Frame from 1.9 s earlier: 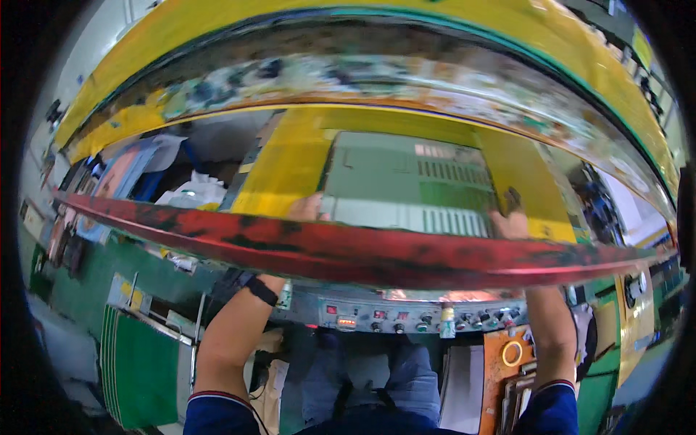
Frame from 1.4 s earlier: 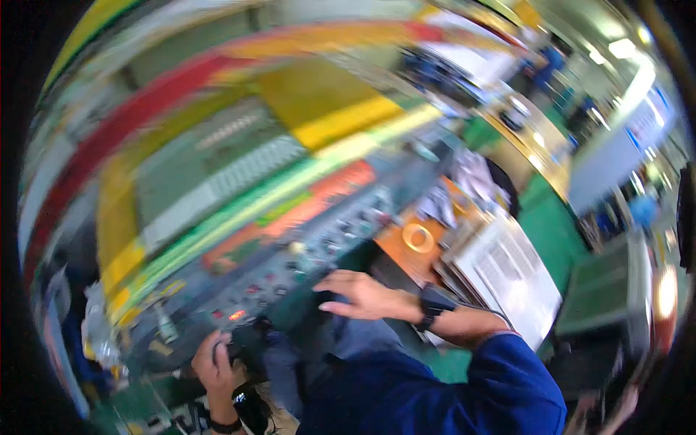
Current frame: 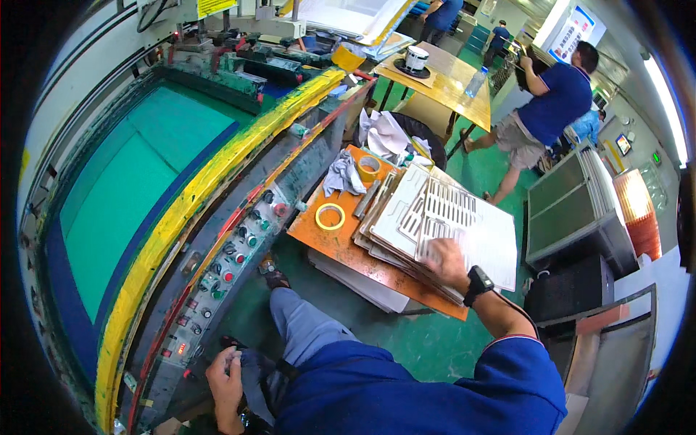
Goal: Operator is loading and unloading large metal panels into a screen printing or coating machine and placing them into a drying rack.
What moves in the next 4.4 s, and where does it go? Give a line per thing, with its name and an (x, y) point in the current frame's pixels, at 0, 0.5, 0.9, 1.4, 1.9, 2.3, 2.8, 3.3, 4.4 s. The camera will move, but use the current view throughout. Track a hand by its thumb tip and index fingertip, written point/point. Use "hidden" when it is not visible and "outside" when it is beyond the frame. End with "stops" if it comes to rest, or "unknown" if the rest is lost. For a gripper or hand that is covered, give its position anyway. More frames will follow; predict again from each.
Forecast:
slotted metal panel, one side green: (462, 232) (460, 235) (462, 217) (405, 234) (178, 387) (173, 408) (192, 352) (178, 388) (183, 368)
left hand: (235, 359)/(232, 349) (247, 354)/(244, 343) (270, 326)/(268, 315) (292, 269)/(320, 264) (188, 428)/(191, 417) outside (200, 431)/(198, 426) outside/(197, 428) outside/(203, 434)
right hand: (429, 259)/(432, 243) (508, 271)/(508, 279) (528, 249)/(522, 263) (552, 242)/(540, 245) (330, 297)/(312, 275) (299, 302)/(284, 289) (295, 301)/(282, 285) (304, 301)/(293, 291) (287, 308)/(277, 294)

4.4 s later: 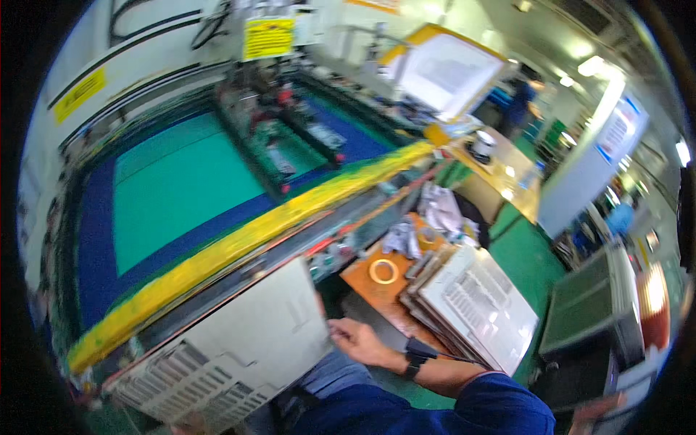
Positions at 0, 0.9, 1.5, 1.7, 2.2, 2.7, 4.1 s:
slotted metal panel, coated green: hidden hidden (118, 234) (118, 234) (195, 197) (149, 226) (76, 342)
slotted metal panel, one side green: (228, 353) (234, 363) (273, 280) (364, 200) (416, 147) (396, 152) (213, 187)
left hand: (190, 418)/(185, 415) (176, 433)/(175, 418) (176, 357)/(180, 344) (146, 305)/(147, 293) (134, 226)/(136, 225) (95, 271)/(100, 271) unknown
right hand: (339, 336)/(333, 322) (341, 337)/(337, 331) (415, 266)/(410, 262) (486, 210)/(474, 210) (485, 163)/(477, 164) (471, 173)/(463, 173) (287, 153)/(289, 152)

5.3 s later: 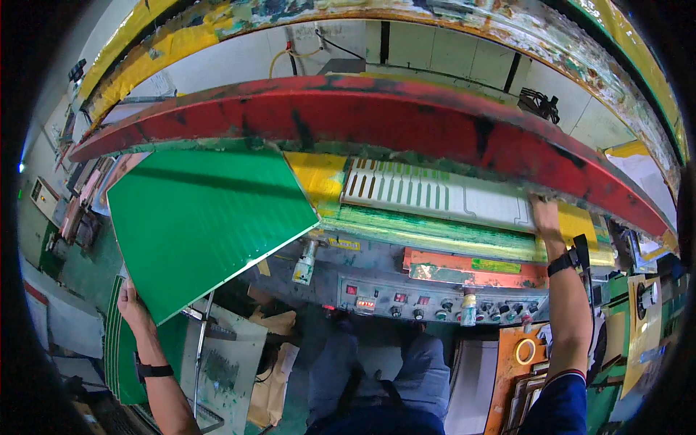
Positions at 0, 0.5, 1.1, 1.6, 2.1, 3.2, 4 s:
slotted metal panel, coated green: (207, 223) (206, 231) (196, 226) (155, 307) (84, 349) (117, 333) (153, 349)
slotted metal panel, one side green: (444, 187) (444, 204) (438, 172) (438, 172) (438, 172) hidden hidden
left hand: (129, 281)/(134, 275) (129, 281)/(135, 278) (133, 308)/(138, 305) (139, 394)/(143, 382) (125, 431)/(105, 420) (144, 418)/(126, 412) (217, 373)/(214, 360)
right hand: (532, 193)/(535, 190) (537, 197)/(539, 194) (325, 169)/(323, 170) (262, 240)/(244, 239) (137, 311)/(118, 267) (149, 293)/(123, 276) (232, 326)/(223, 319)

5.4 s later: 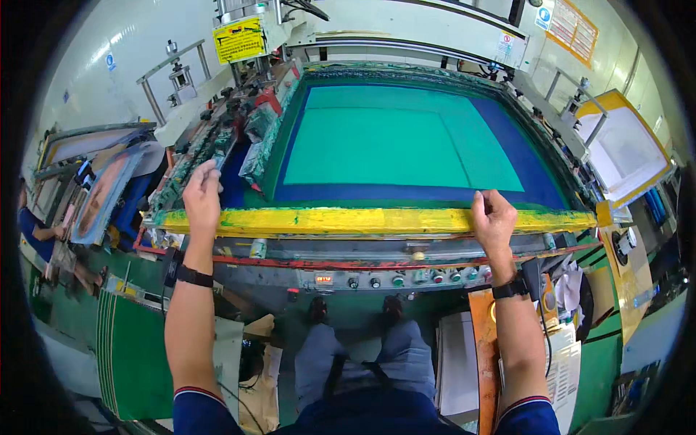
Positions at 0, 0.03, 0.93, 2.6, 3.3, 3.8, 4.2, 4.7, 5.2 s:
slotted metal panel, one side green: hidden hidden hidden hidden (375, 168) (376, 174) (362, 149) (354, 225) (346, 197)
right hand: (478, 196)/(481, 201) (479, 196)/(481, 201) (481, 206)/(483, 208) (457, 256)/(464, 224) (477, 275)/(474, 261) (495, 215)/(494, 201) (471, 106)/(453, 113) (486, 252)/(492, 206) (524, 196)/(481, 182)

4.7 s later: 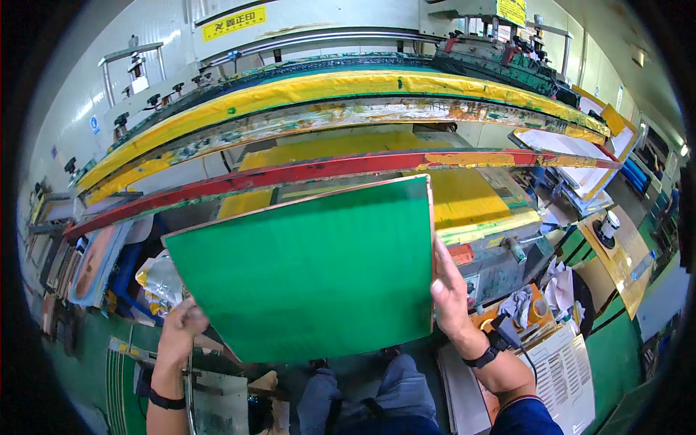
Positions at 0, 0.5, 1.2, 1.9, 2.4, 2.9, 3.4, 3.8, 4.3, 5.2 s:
slotted metal panel, one side green: (321, 277) (310, 257) (338, 191) (349, 198) (334, 202) (334, 200) (349, 214) (349, 214) (349, 214) hidden
white slotted metal panel: (562, 381) (562, 381) (562, 381) (562, 381) (562, 381) (562, 381) (562, 381) (562, 381) (561, 393) (602, 368)
left hand: (202, 324)/(198, 297) (166, 280)/(181, 261) (267, 224)/(264, 207) (289, 235)/(282, 216) (268, 251)/(263, 242) (267, 253)/(263, 240) (261, 271)/(261, 254) (313, 355)/(320, 345) (337, 362)/(343, 353) (416, 360)/(423, 348)
right hand: (432, 281)/(436, 239) (464, 224)/(426, 220) (424, 201)/(429, 198) (429, 212)/(436, 203) (421, 205)/(428, 203) (415, 203)/(419, 199) (387, 275)/(389, 256) (497, 370)/(496, 364) (551, 430)/(559, 425) unknown

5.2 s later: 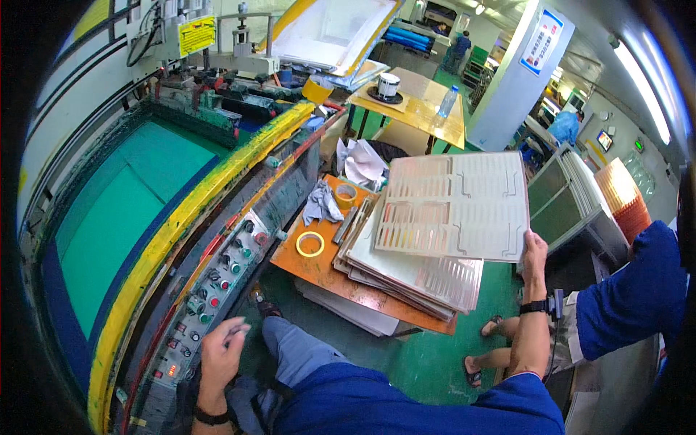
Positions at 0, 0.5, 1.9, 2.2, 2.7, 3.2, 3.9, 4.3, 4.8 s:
white slotted metal panel: (455, 207) (238, 281) (163, 393) (164, 393) (168, 392) (177, 380) (174, 386) (168, 388) (164, 391)
left hand: (243, 335)/(240, 320) (176, 379)/(177, 354) outside outside outside outside outside stops
right hand: (528, 231)/(520, 236) (395, 264)/(388, 263) (287, 327)/(274, 318) (288, 325)/(273, 317) (287, 326)/(276, 320) (279, 335)/(269, 327) (287, 327)/(278, 320) (283, 323)/(276, 320) (275, 323)/(269, 318)

